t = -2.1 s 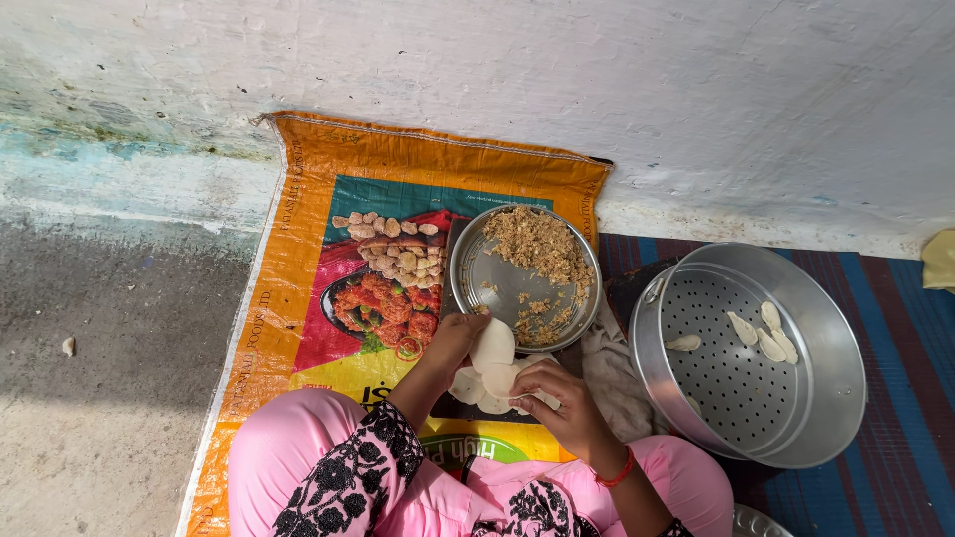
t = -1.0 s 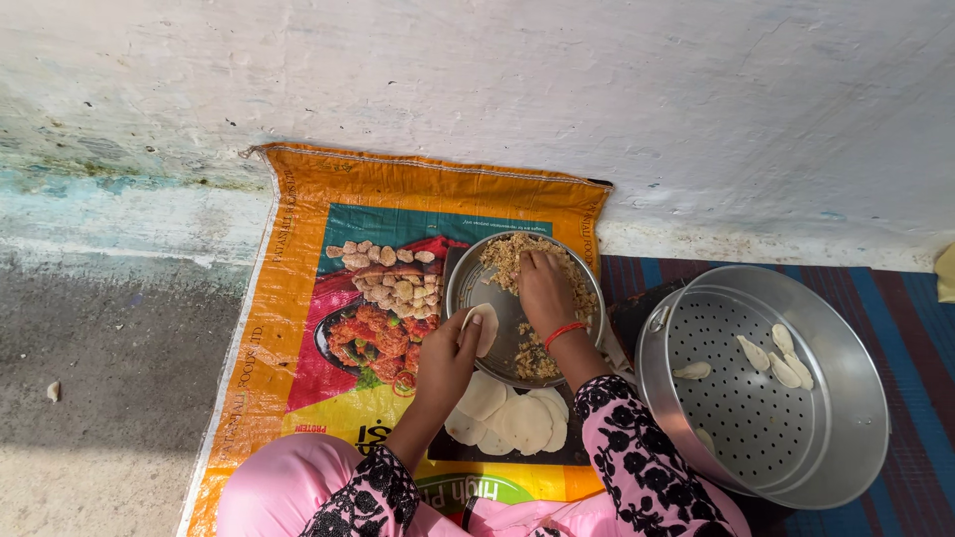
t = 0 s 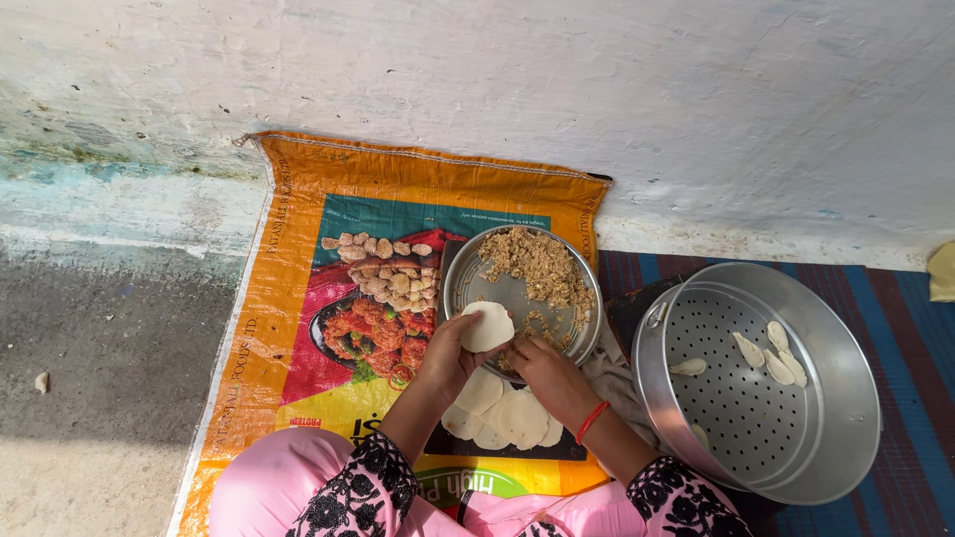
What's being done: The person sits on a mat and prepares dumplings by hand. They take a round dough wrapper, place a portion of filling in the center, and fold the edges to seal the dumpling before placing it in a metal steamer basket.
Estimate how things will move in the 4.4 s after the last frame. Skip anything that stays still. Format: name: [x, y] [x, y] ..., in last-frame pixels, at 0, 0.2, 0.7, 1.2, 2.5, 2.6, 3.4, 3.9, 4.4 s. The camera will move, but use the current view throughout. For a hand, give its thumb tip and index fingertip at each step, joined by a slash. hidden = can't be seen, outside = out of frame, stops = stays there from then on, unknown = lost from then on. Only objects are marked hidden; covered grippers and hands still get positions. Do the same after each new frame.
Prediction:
round dough wrapper / dumpling: [486, 327] [489, 332] [491, 343] [490, 345] [491, 346] [499, 346] [508, 354] [509, 358] [515, 364]
left hand: [476, 313]/[494, 310] [483, 313]/[498, 319] [482, 313]/[504, 323] [489, 320]/[506, 326] [489, 320]/[507, 330] [491, 323]/[510, 328] [517, 345]/[525, 346] [517, 353]/[524, 351] [527, 363]/[535, 354]
right hand: [525, 367]/[510, 348] [524, 365]/[514, 350] [504, 351]/[494, 334] [508, 351]/[499, 337] [503, 349]/[497, 343] [523, 343]/[511, 335] [532, 352]/[528, 348] [533, 360]/[531, 354] [536, 367]/[537, 356]

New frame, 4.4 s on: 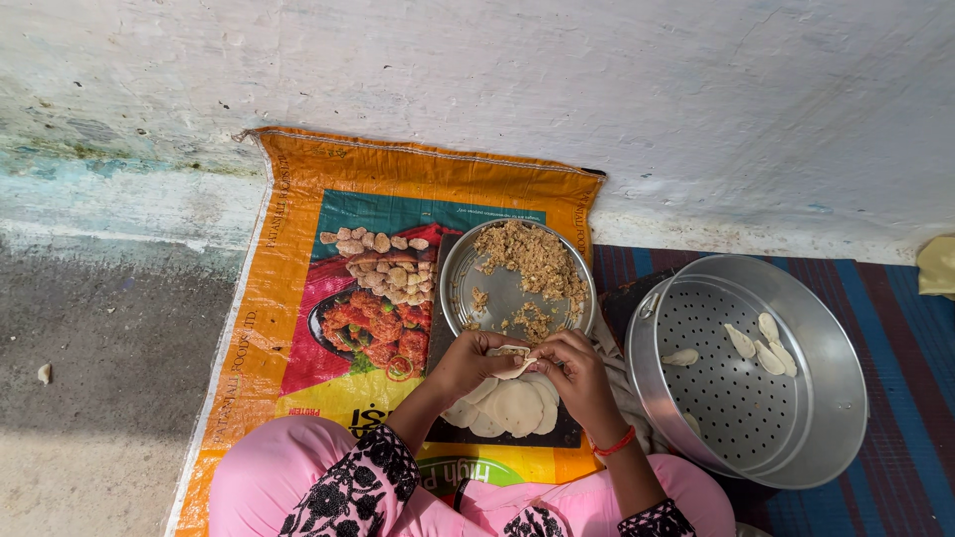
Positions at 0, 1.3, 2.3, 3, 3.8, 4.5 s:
left hand: [524, 360]/[532, 351] [517, 360]/[531, 354] [516, 358]/[531, 339] [517, 365]/[535, 345] [508, 364]/[523, 336] [498, 348]/[527, 342]
right hand: [533, 364]/[534, 353] [533, 371]/[534, 360] [526, 373]/[530, 358] [524, 370]/[524, 359] [515, 376]/[521, 367] [509, 373]/[516, 368]

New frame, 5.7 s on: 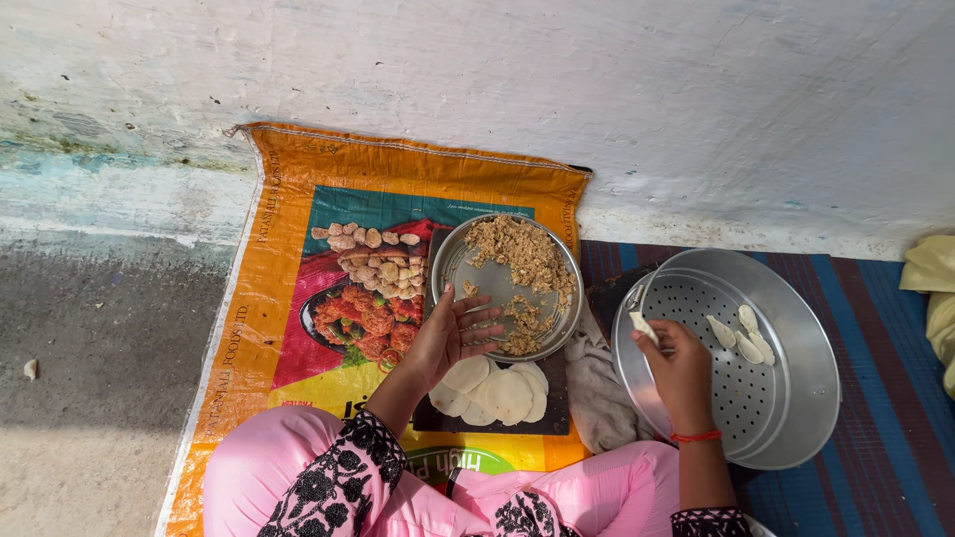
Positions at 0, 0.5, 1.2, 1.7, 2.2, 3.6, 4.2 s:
round dough wrapper / dumpling: [643, 327] [742, 359] stops
round dough wrapper / dumpling: hidden hidden [518, 410] [524, 332] [471, 316] [472, 314] [482, 326]
left hand: [449, 286]/[491, 298] [450, 289]/[483, 297] [464, 300]/[486, 304] [483, 319]/[499, 325] [466, 295]/[489, 297] [463, 303]/[472, 301] [472, 300]/[493, 307]
right hand: [636, 335]/[647, 325] [509, 395]/[496, 372] [525, 404]/[531, 396] [535, 316]/[525, 317] [521, 310]/[540, 293] [501, 327]/[500, 314] [491, 333]/[483, 309]

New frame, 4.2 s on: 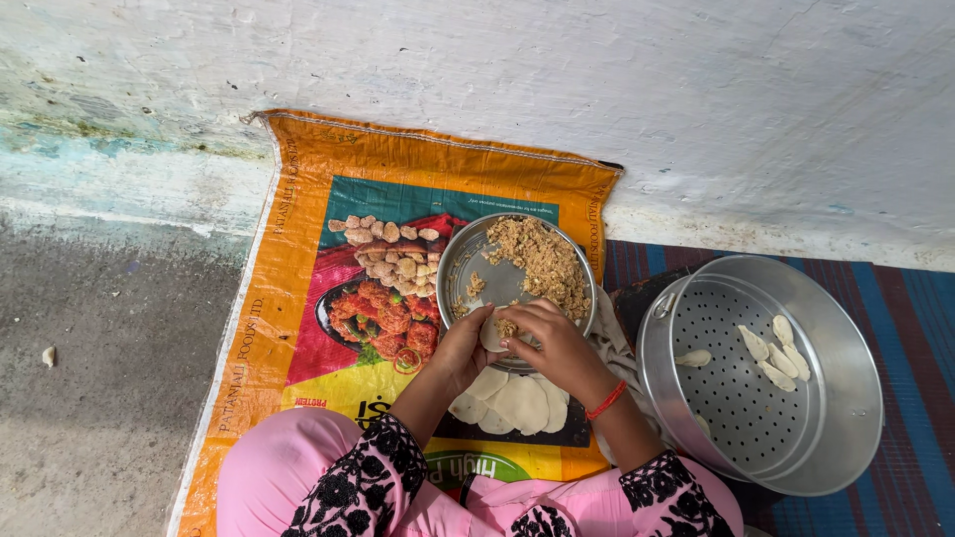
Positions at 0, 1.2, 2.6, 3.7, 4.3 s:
round dough wrapper / dumpling: [498, 331] [510, 336] [520, 336] [524, 353] [521, 359]
left hand: [488, 303]/[510, 310] [508, 324]/[518, 329] [520, 330]/[532, 326] [532, 347]/[543, 352] [533, 355]/[545, 350]
right hand: [508, 339]/[500, 314] [530, 332]/[528, 323] [542, 345]/[542, 333] [553, 351]/[551, 347] [546, 359]/[545, 351]

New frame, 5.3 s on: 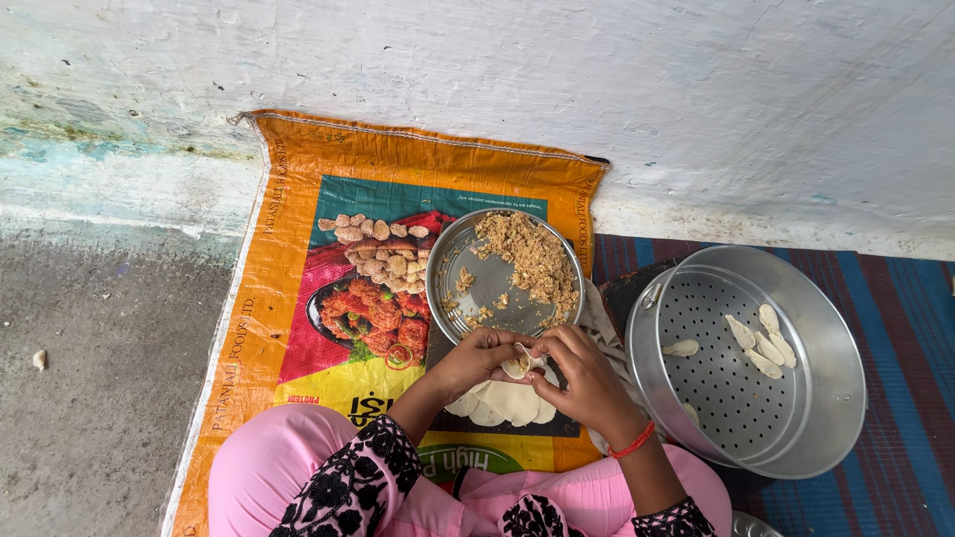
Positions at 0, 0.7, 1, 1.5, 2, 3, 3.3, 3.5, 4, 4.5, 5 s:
round dough wrapper / dumpling: [518, 361] [526, 364] [526, 359] [529, 361] [523, 360] [516, 361] [514, 360] [512, 357] [521, 346] [746, 349] [788, 384]
left hand: [520, 350]/[540, 346] [523, 358]/[546, 348] [516, 350]/[530, 314] [520, 367]/[536, 326] [516, 355]/[532, 323] [508, 342]/[535, 332] [507, 338]/[534, 337] [498, 337]/[523, 325] [497, 321]/[524, 306] [434, 281]/[463, 277] [446, 284]/[475, 283]
right hand: [533, 372]/[538, 358] [547, 362]/[539, 352] [538, 368]/[540, 355] [539, 365]/[534, 358] [531, 366]/[531, 357] [521, 372]/[528, 359] [518, 372]/[523, 357] [516, 369]/[522, 357] [514, 361]/[526, 336] [717, 348]/[753, 343] [488, 387]/[487, 378]

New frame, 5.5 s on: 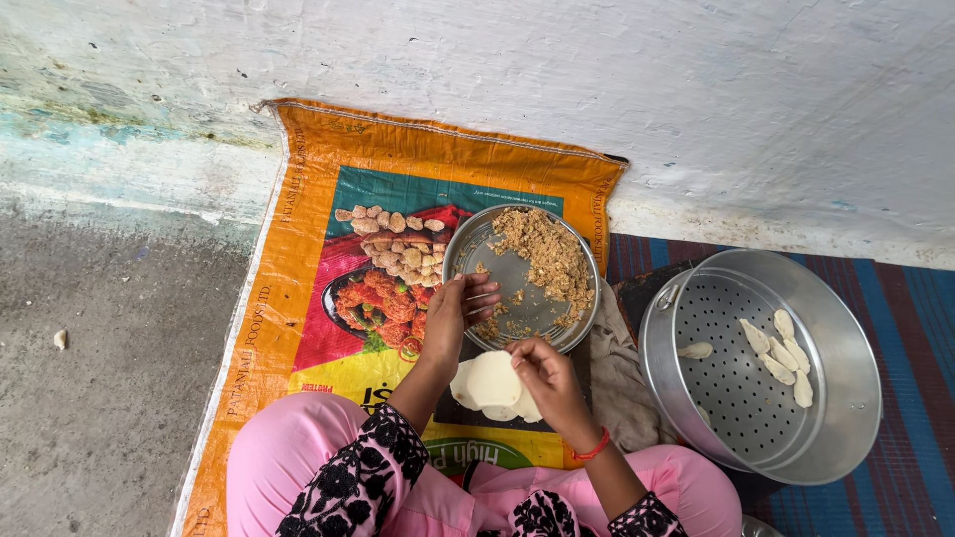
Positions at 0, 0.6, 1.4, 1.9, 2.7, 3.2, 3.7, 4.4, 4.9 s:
round dough wrapper: [495, 379] [502, 317] [498, 315] [501, 314] [505, 329] [508, 328] [514, 330] [504, 335] [515, 327]
left hand: [457, 277]/[485, 280] [501, 303]/[506, 301] [484, 299]/[497, 298] [483, 298]/[496, 299] [495, 304]/[515, 309] [501, 305]/[519, 310] [507, 312]/[519, 318] [503, 315]/[522, 321] [498, 305]/[520, 313]
right hand: [515, 362]/[513, 362] [557, 280]/[569, 261] [526, 345]/[521, 332] [533, 338]/[529, 329] [518, 335]/[510, 311] [526, 325]/[519, 314] [531, 330]/[534, 322] [513, 340]/[513, 324] [556, 320]/[553, 312]

